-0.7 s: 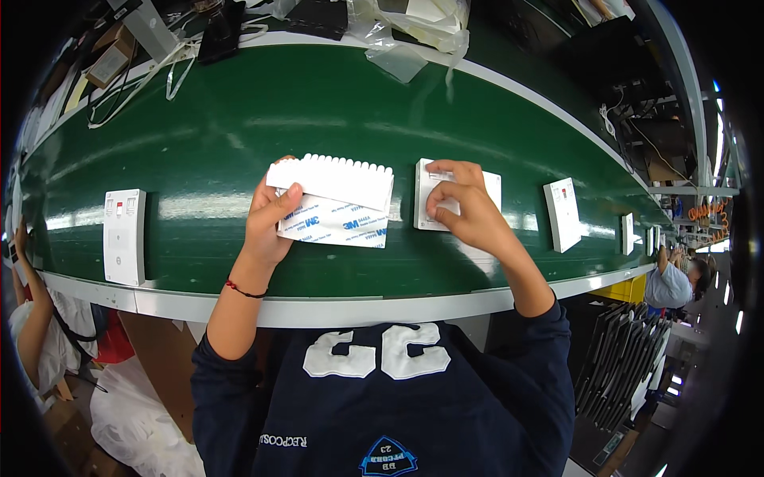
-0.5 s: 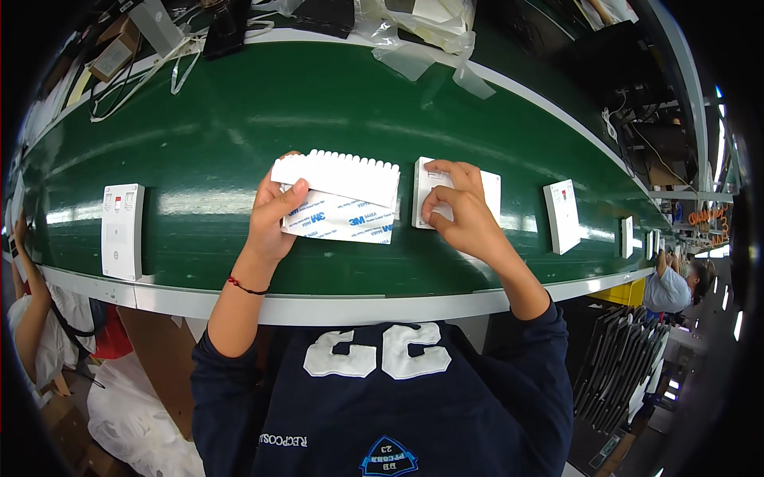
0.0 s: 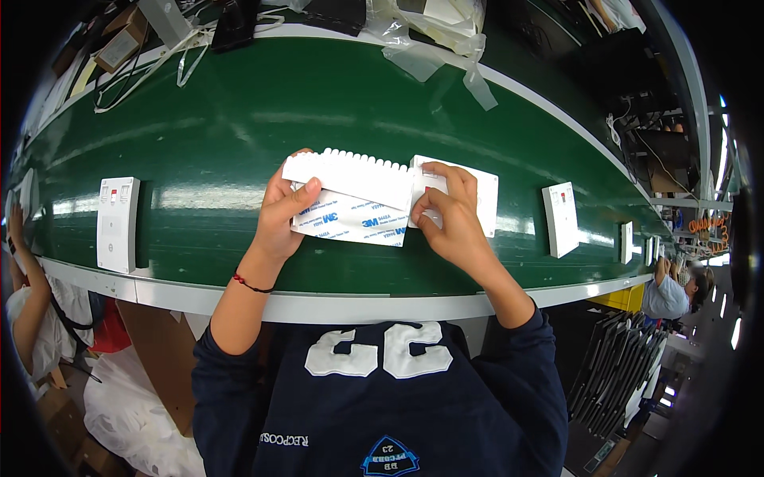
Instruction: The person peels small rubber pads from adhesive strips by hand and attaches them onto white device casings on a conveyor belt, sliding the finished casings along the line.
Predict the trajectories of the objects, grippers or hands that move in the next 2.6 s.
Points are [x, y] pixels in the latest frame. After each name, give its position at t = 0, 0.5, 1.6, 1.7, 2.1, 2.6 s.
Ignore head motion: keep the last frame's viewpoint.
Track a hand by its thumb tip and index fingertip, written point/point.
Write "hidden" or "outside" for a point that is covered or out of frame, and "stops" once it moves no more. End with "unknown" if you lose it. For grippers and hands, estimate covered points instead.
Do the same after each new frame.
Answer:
white rubber pad strips with 3M backing: [351, 197] [363, 196] [422, 275] [434, 274] [429, 287] [440, 288]
white device casing with red switch: [454, 196] [459, 197] [476, 200] stops
small white rubber pad: hidden hidden hidden [478, 247] [486, 182] [478, 176]
left hand: [311, 182]/[314, 153] [328, 180]/[327, 150] [423, 270]/[414, 260] [434, 272]/[426, 261] [429, 285]/[423, 273] [439, 287]/[433, 275]
right hand: [424, 219]/[422, 218] [432, 239]/[425, 226] [452, 260]/[457, 275] [487, 242]/[491, 256] [496, 183]/[495, 178] [485, 177]/[485, 176]

